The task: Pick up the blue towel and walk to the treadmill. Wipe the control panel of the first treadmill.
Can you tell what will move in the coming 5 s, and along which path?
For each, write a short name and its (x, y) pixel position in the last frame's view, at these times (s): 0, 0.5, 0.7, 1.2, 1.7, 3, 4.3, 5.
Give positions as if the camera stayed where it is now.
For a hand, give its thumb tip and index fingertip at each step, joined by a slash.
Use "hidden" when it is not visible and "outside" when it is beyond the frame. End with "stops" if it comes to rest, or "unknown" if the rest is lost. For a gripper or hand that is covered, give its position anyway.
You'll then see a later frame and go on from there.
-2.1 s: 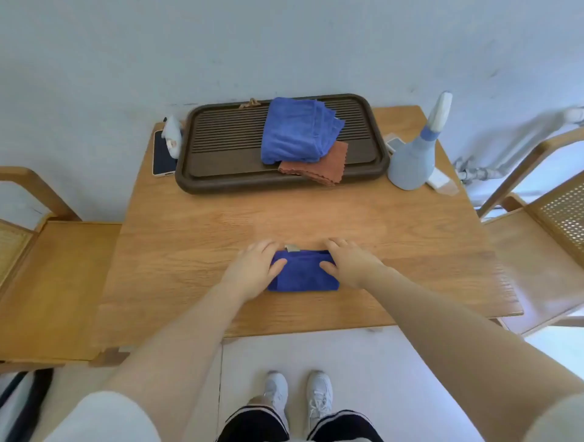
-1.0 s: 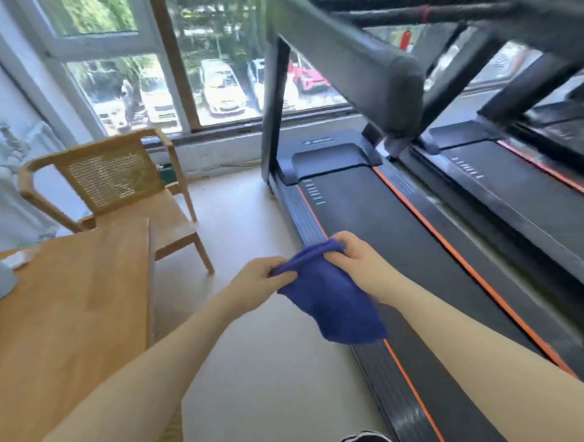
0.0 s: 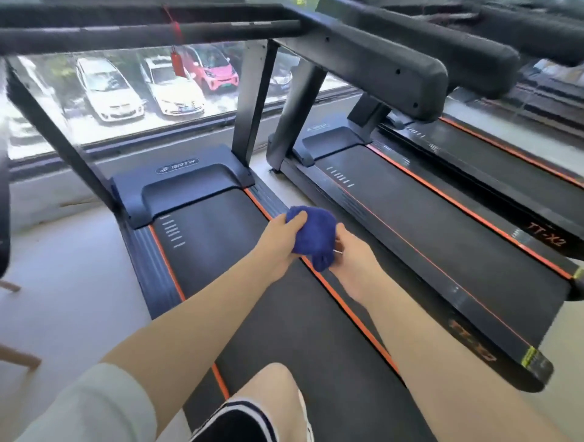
dark blue towel: (313, 234) (255, 17) outside outside outside outside outside outside
left hand: (303, 217)/(309, 217) outside/(246, 1) outside outside outside outside outside outside
right hand: (333, 231)/(316, 238) (252, 4)/(245, 13) outside outside outside outside outside outside

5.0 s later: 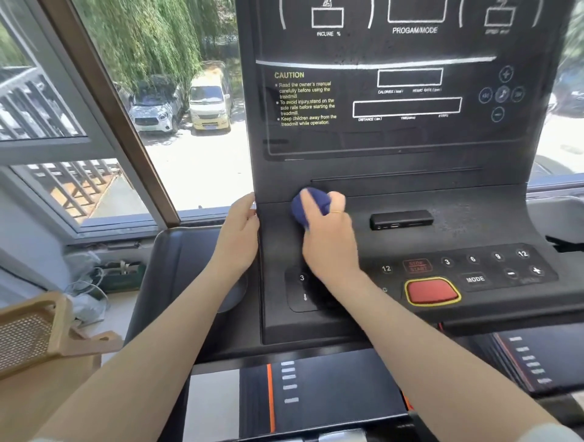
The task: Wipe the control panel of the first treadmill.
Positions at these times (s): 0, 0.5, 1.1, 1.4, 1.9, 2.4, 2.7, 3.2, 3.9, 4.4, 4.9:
dark blue towel: (310, 207) (302, 202) (351, 165) (289, 171) (299, 136) (291, 119) (289, 92) (295, 114) (318, 99) (287, 88) (323, 77)
left hand: (255, 219)/(279, 194) (254, 222)/(277, 189) (252, 175)/(247, 144) (254, 181)/(244, 146) (242, 157)/(242, 132) (249, 124)/(241, 87) (252, 107)/(238, 70) (253, 107)/(240, 70) (252, 107)/(240, 69) (251, 103)/(237, 46) (252, 100)/(237, 44)
right hand: (311, 232)/(306, 191) (313, 232)/(291, 198) (360, 184)/(338, 164) (309, 191)/(271, 177) (300, 160)/(283, 144) (308, 139)/(292, 110) (297, 117)/(280, 89) (303, 130)/(286, 110) (293, 136)/(306, 91) (280, 123)/(277, 116) (311, 110)/(318, 75)

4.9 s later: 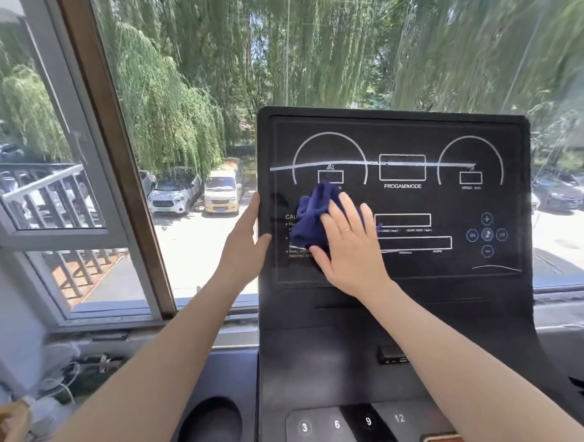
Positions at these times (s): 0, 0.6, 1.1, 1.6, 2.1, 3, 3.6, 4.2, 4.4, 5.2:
dark blue towel: (327, 217) (299, 194) (298, 164) (288, 161) (346, 177) (396, 161) (359, 202) (394, 175) (388, 207) (422, 210)
left hand: (264, 233)/(256, 191) (263, 215)/(263, 179) (270, 206)/(261, 165) (265, 207)/(264, 178) (317, 229)/(268, 182) (341, 249)/(277, 194) (332, 239)/(276, 204) (357, 229)/(291, 185) (356, 239)/(290, 189) (342, 256)/(291, 197)
right hand: (317, 244)/(322, 214) (281, 208)/(275, 180) (283, 176)/(274, 153) (279, 176)/(267, 151) (330, 185)/(324, 161) (388, 168)/(383, 149) (347, 213)/(337, 187) (382, 183)/(375, 159) (380, 217)/(365, 196) (413, 214)/(407, 192)

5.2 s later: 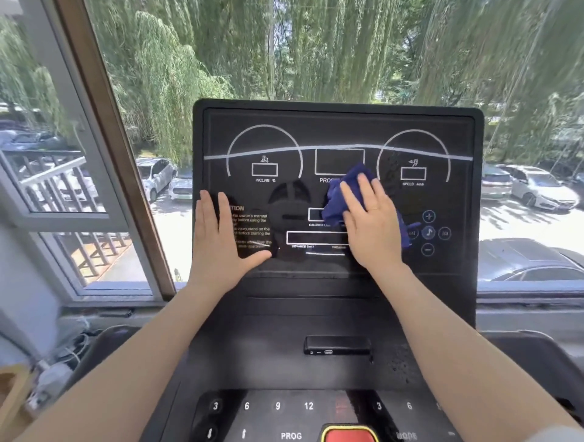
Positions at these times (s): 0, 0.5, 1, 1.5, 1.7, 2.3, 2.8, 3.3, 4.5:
dark blue towel: (360, 205) (322, 277) (315, 284) (313, 289) (353, 292) (371, 294) (397, 283) (375, 257) (351, 214)
left hand: (270, 248)/(219, 189) (234, 278)/(196, 231) (226, 273)/(197, 237) (249, 293)/(198, 245) (269, 291)/(199, 252) (270, 292)/(210, 274) (319, 287)/(251, 280) (321, 287)/(262, 265) (328, 249)/(292, 181)
right hand: (348, 209)/(347, 186) (313, 288)/(300, 275) (306, 300)/(300, 271) (305, 304)/(302, 275) (336, 299)/(346, 270) (351, 306)/(349, 276) (379, 297)/(367, 269) (364, 270)/(346, 247) (338, 227)/(322, 205)

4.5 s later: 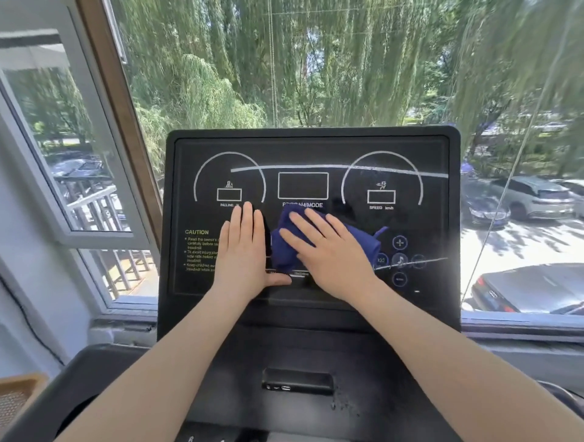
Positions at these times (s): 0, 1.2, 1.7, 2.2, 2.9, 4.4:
dark blue towel: (318, 239) (405, 150) (400, 167) (433, 160) (391, 196) (426, 212)
left hand: (292, 274)/(255, 205) (331, 224)/(293, 164) (347, 228)/(308, 163) (345, 229)/(308, 165) (344, 230)/(308, 165) (340, 242)/(319, 192)
right hand: (302, 252)/(289, 229) (388, 151)/(392, 129) (386, 176)/(381, 153) (420, 169)/(417, 144) (378, 206)/(375, 175) (414, 221)/(399, 196)

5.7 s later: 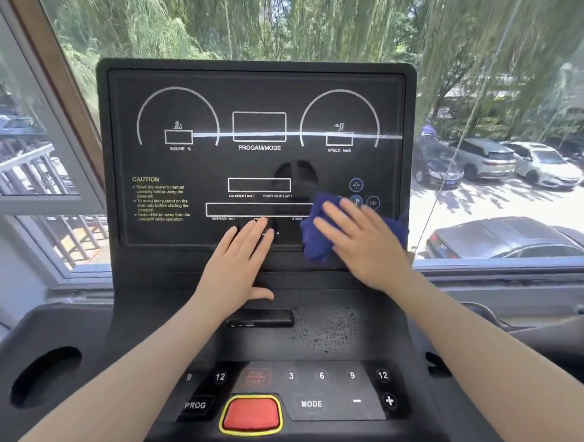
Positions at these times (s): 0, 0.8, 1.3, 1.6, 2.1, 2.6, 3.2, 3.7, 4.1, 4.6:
dark blue towel: (345, 230) (329, 255) (370, 292) (348, 309) (314, 303) (264, 314) (382, 335) (381, 244) (372, 356) (300, 355)
left hand: (266, 306)/(262, 233) (264, 303)/(260, 234) (262, 302)/(252, 246) (224, 330)/(222, 275) (223, 338)/(225, 278) (217, 330)/(227, 275) (282, 335)/(269, 276) (271, 328)/(267, 275) (274, 325)/(272, 276) (221, 315)/(235, 276)
right hand: (338, 240)/(323, 215) (323, 269)/(298, 250) (366, 299)/(357, 285) (317, 318)/(320, 290) (313, 315)/(297, 296) (236, 330)/(230, 298) (379, 348)/(358, 320) (388, 263)/(372, 236) (372, 351)/(337, 342) (296, 360)/(269, 347)

